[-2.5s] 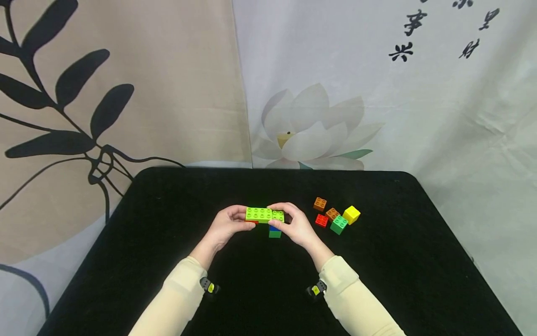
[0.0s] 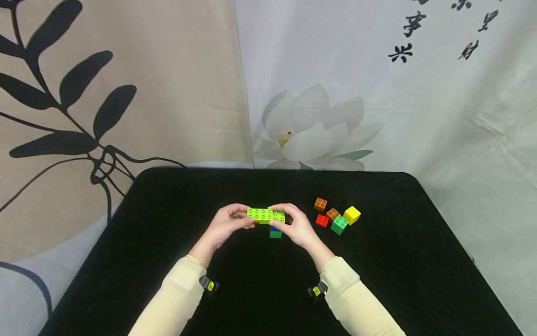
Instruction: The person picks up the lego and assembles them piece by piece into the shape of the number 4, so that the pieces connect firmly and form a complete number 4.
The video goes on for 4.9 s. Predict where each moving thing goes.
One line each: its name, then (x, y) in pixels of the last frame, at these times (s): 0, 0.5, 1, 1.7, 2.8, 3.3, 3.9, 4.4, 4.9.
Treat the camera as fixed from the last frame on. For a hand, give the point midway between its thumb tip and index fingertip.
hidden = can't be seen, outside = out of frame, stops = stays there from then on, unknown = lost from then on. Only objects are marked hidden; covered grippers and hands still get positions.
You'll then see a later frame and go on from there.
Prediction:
red lego brick: (322, 220) (322, 220) (322, 220) hidden (322, 221) (317, 223) (314, 224) (304, 220) (284, 213)
right hand: (266, 214) (266, 214) (267, 214) (292, 218) (311, 218) (310, 222) (309, 224) (299, 220) (279, 212)

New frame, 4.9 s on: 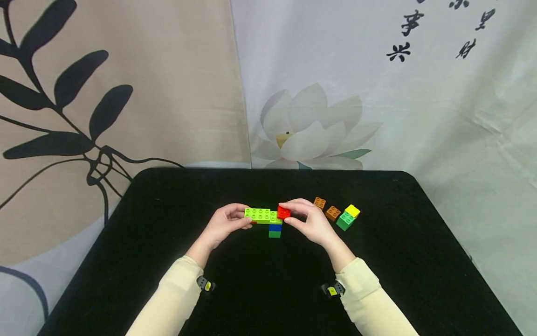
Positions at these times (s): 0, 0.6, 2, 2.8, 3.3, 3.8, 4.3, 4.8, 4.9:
right hand: (278, 212) (271, 214) (269, 214) (268, 215) (271, 214) (291, 215) (326, 215) (344, 215) (345, 216)

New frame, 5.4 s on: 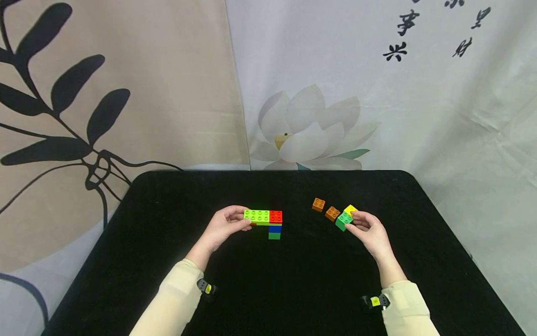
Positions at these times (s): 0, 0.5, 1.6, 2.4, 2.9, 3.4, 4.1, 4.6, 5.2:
green lego brick: (343, 221) (341, 221) (332, 220) (296, 213) (282, 211) (278, 210) stops
right hand: (344, 219) (339, 219) (331, 216) (295, 209) (277, 208) (273, 207) stops

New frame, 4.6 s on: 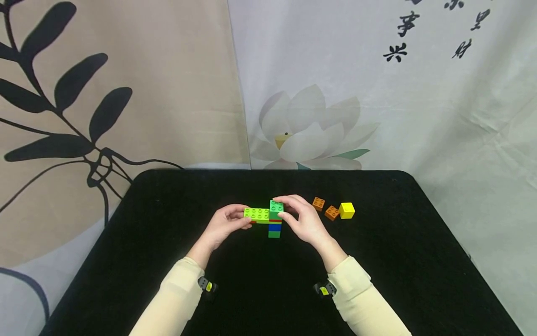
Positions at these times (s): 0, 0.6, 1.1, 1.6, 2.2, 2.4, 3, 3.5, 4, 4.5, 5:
right hand: (271, 207) (272, 207) (271, 207) (271, 209) (271, 208) (276, 209) (309, 213) (338, 209) (345, 206) (342, 205) (345, 209)

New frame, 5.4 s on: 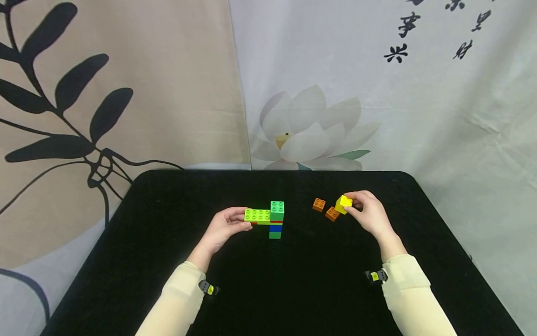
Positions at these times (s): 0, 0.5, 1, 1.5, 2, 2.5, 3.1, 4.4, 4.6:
yellow lego brick: (343, 204) (311, 189) (275, 186) (254, 202) (252, 207) stops
right hand: (340, 202) (309, 186) (272, 185) (249, 200) (246, 204) stops

